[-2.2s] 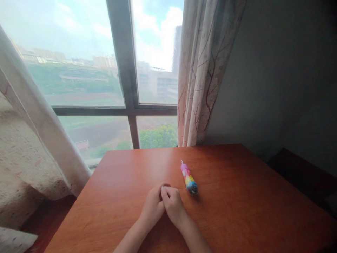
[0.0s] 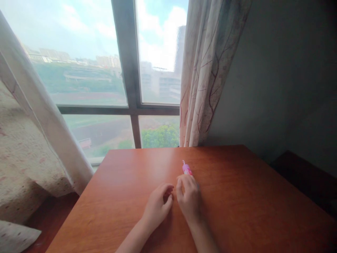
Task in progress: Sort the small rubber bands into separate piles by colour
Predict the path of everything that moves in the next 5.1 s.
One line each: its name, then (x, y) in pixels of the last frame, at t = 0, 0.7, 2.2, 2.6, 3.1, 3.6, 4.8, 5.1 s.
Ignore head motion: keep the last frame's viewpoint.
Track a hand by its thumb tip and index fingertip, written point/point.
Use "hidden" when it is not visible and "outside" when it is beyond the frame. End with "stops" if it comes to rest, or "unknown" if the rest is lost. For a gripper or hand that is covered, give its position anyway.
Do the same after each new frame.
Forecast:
clear tube of coloured rubber bands: (190, 177) (179, 180) (158, 181) (157, 181) (156, 177) (153, 179) (130, 173) (111, 175)
pink cap with loop: (186, 168) (182, 165) (175, 186) (175, 185) (173, 185) (172, 184) (150, 175) (133, 175)
bunch of pink rubber bands: hidden (180, 173) (170, 185) (170, 185) (168, 181) (166, 182) (143, 175) (126, 174)
left hand: (172, 196)/(177, 192) (174, 194)/(174, 180) (166, 182)/(166, 179) (170, 187)/(169, 175) (165, 182)/(165, 175) (164, 180)/(164, 177) (142, 176)/(140, 172) (123, 176)/(121, 175)
right hand: (181, 181)/(177, 182) (182, 178)/(186, 168) (175, 182)/(172, 189) (175, 181)/(169, 184) (168, 186)/(168, 182) (166, 189)/(170, 179) (146, 182)/(148, 171) (128, 182)/(131, 172)

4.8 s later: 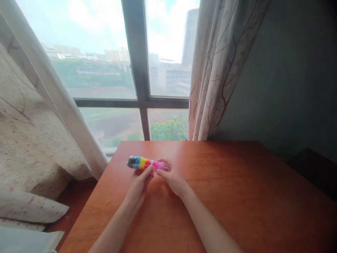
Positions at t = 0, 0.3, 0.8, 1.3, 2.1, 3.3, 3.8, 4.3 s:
clear tube of coloured rubber bands: (142, 163) (125, 163) (121, 165) (121, 165) (112, 164) (117, 164) (119, 162) (119, 162)
pink cap with loop: (161, 166) (144, 164) (142, 166) (141, 165) (146, 161) (142, 159) (140, 159) (138, 160)
bunch of pink rubber bands: (154, 165) (138, 164) (135, 166) (135, 165) (124, 164) (128, 167) stops
left hand: (153, 166)/(151, 162) (136, 165)/(134, 164) (133, 165)/(131, 164) (134, 165)/(131, 164) (123, 163)/(121, 164) (124, 164)/(123, 164) (126, 163)/(127, 162) (126, 164)/(128, 158)
right hand: (157, 172)/(159, 162) (140, 171)/(142, 162) (137, 172)/(140, 164) (140, 166)/(141, 160) (145, 159)/(146, 155) (143, 156)/(139, 158) (139, 155)/(139, 156) (138, 156)/(135, 157)

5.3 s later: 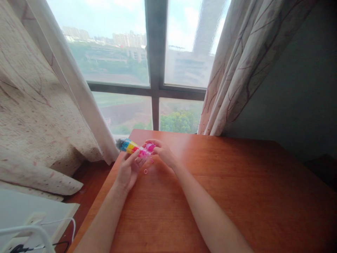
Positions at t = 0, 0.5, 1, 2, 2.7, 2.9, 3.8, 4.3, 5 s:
pink cap with loop: (151, 148) (151, 146) (151, 146) (152, 146) (152, 146) (153, 146) (155, 147) (159, 145) (160, 145)
right hand: (152, 150)/(146, 144) (151, 152)/(146, 142) (150, 149)/(146, 142) (151, 149)/(147, 142) (151, 150)/(150, 141) (150, 152)/(151, 140) (153, 150)/(153, 141) (158, 147)/(156, 137) (149, 161)/(144, 153)

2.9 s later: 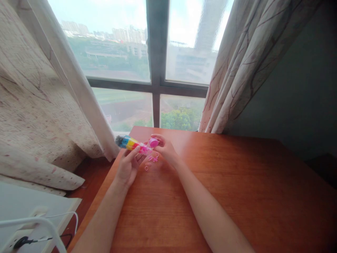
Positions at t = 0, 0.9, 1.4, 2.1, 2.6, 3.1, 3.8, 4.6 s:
pink cap with loop: (154, 143) (156, 143) (160, 142) stops
left hand: (142, 147)/(140, 143) (141, 147)/(138, 145) (141, 147)/(137, 146) (143, 147)/(141, 146) (148, 149)/(146, 147) (146, 148)/(144, 148) (145, 148)/(144, 147) (142, 147)/(140, 146)
right hand: (151, 148)/(151, 137) (154, 147)/(154, 138) (159, 144)/(157, 134) (150, 158)/(145, 150) (148, 155)/(145, 153) (146, 155)/(146, 154) (153, 151)/(152, 159) (151, 159)/(150, 162)

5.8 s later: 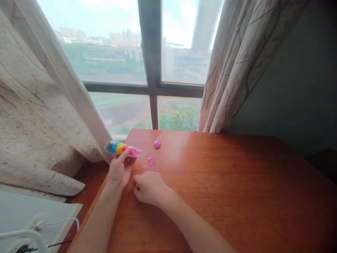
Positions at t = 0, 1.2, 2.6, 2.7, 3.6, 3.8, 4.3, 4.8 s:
clear tube of coloured rubber bands: (123, 149) (135, 152) (131, 150) (131, 150) (135, 150) (135, 150) (136, 150) (129, 149)
bunch of pink rubber bands: (134, 153) (142, 156) (146, 156) (147, 157) (147, 164) stops
left hand: (133, 151)/(129, 149) (139, 150)/(140, 151) (139, 150)/(135, 148) (138, 149)/(133, 148) (143, 152)/(140, 151) (142, 151)/(141, 151) (144, 151)/(140, 148) (137, 148)/(133, 147)
right hand: (135, 188)/(135, 186) (142, 175)/(139, 156) (148, 160)/(148, 160) (148, 161)/(148, 160) (140, 169)/(137, 157) (145, 160)/(139, 158) (145, 159)/(147, 158) (148, 166)/(145, 155)

